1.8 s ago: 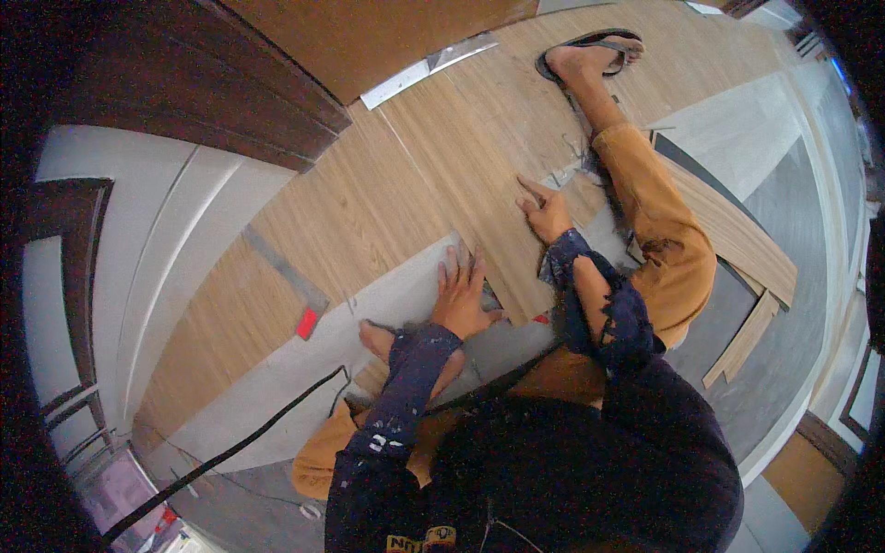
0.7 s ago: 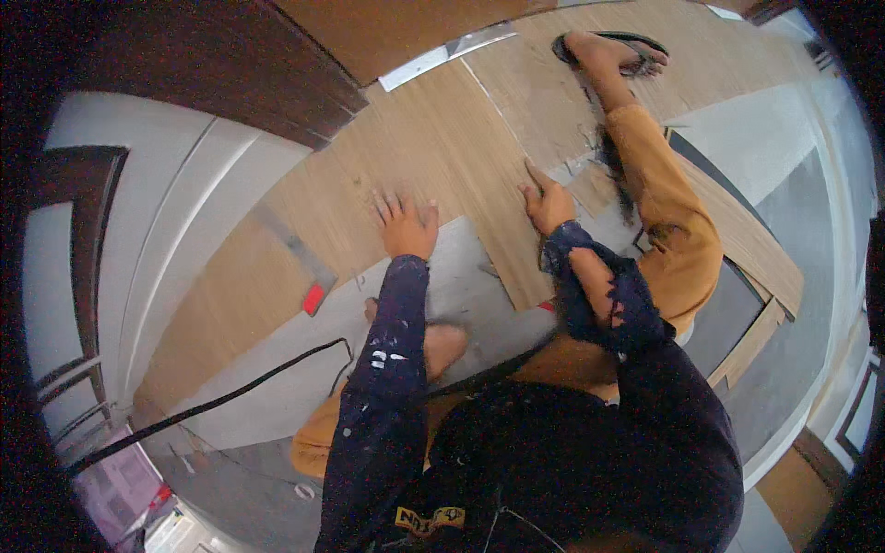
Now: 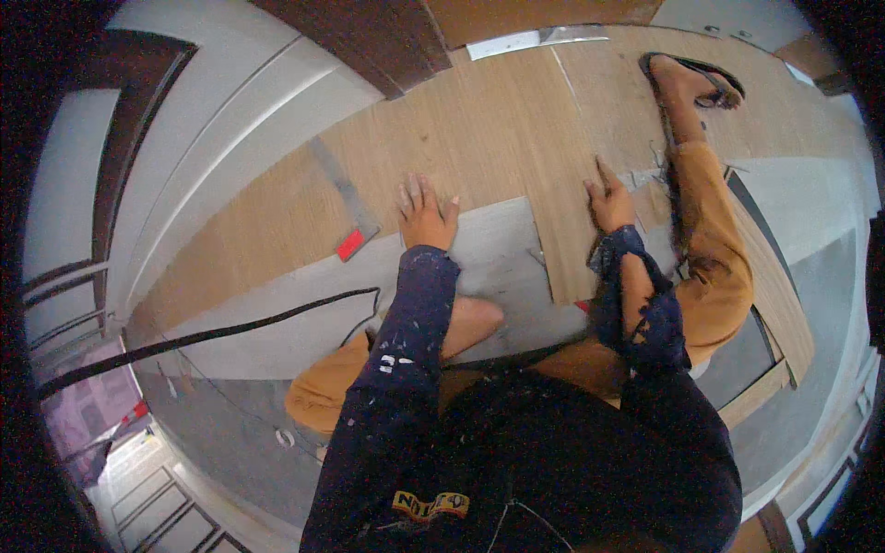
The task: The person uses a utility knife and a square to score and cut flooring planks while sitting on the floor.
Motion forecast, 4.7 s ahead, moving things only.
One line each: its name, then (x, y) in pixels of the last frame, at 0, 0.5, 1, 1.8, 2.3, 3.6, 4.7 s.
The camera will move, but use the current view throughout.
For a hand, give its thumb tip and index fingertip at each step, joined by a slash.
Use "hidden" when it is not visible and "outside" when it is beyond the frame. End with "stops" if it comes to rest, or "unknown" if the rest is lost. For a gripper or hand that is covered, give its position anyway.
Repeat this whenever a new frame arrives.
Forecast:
left hand: (456, 199)/(422, 176) (439, 208)/(430, 183) (437, 207)/(430, 183) (432, 208)/(425, 185) (438, 213)/(426, 189) (450, 150)/(429, 124) (445, 201)/(437, 176)
right hand: (589, 183)/(602, 159) (585, 179)/(606, 154) (576, 181)/(598, 158) (586, 181)/(608, 149) (537, 239)/(572, 175) (564, 200)/(601, 164) (665, 150)/(682, 137)

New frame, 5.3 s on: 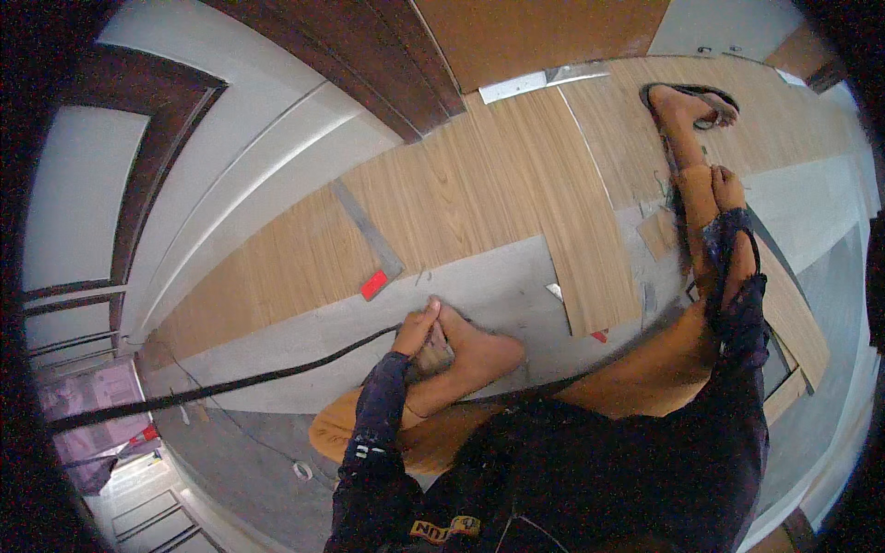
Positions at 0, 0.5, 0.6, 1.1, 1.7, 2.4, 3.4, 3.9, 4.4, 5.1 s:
left hand: (432, 302)/(440, 332) (427, 300)/(433, 327) (433, 298)/(438, 327) (435, 297)/(441, 330) (432, 300)/(441, 332) (447, 313)/(433, 331) (310, 276)/(296, 239) (452, 333)/(449, 316) (500, 302)/(487, 290) (495, 306)/(481, 295)
right hand: (710, 164)/(711, 167) (707, 160)/(708, 162) (712, 161)/(712, 163) (713, 161)/(715, 164) (714, 163)/(714, 168) (708, 164)/(709, 172) (699, 173)/(698, 173) (701, 154)/(706, 149) (681, 165)/(687, 147) (596, 232)/(592, 207)

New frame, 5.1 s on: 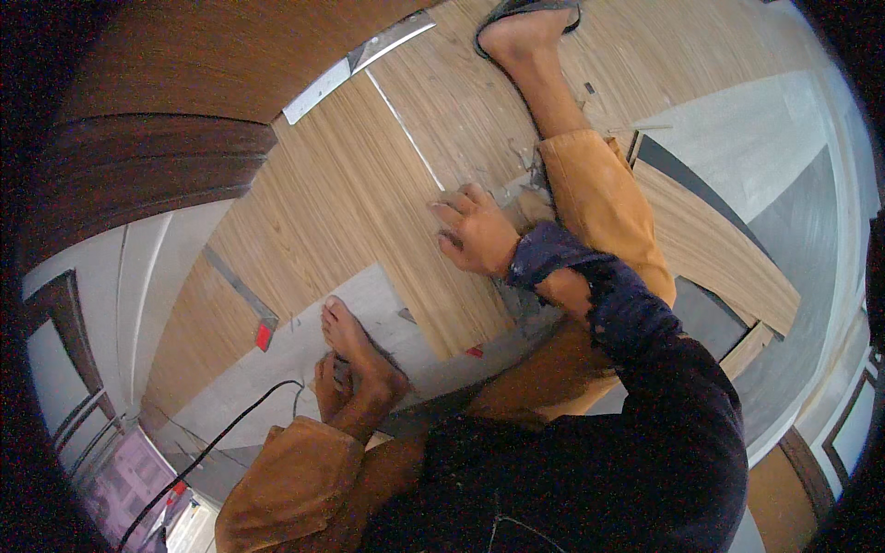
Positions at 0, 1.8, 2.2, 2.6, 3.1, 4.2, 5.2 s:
left hand: (372, 327)/(358, 316) (362, 300)/(347, 289) (362, 287)/(347, 276) (363, 289)/(347, 279) (364, 307)/(347, 299) (350, 290)/(346, 293) (345, 301)/(337, 298)
right hand: (447, 237)/(436, 209) (440, 239)/(430, 208) (440, 214)/(433, 179) (442, 224)/(436, 188) (450, 206)/(453, 163) (469, 172)/(476, 140) (470, 178)/(469, 144)

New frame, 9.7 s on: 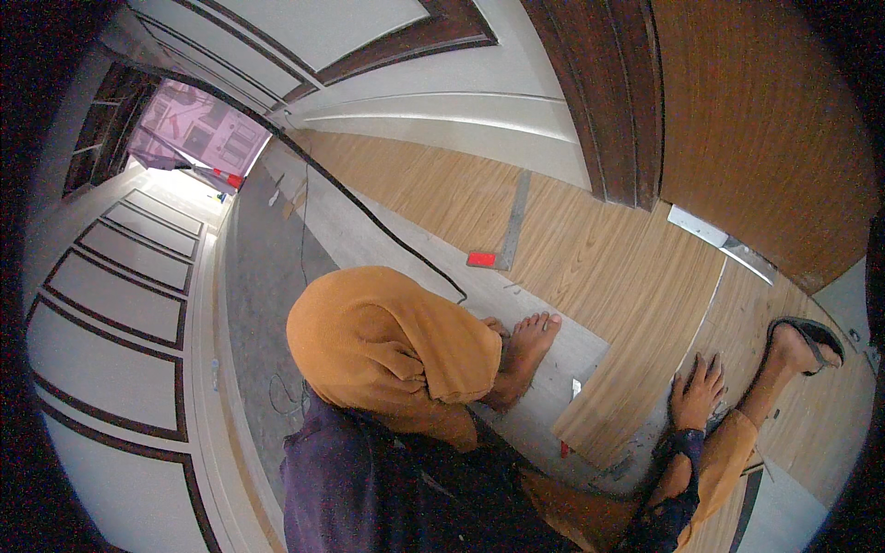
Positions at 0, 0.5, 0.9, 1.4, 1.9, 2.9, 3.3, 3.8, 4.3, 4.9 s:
left hand: (553, 328)/(548, 317) (554, 324)/(546, 318) (552, 327)/(545, 319) (553, 323)/(547, 317) (557, 325)/(553, 318) (552, 322)/(545, 318) (548, 325)/(545, 318) (552, 324)/(547, 318) (570, 336)/(568, 327) (530, 314)/(525, 312)

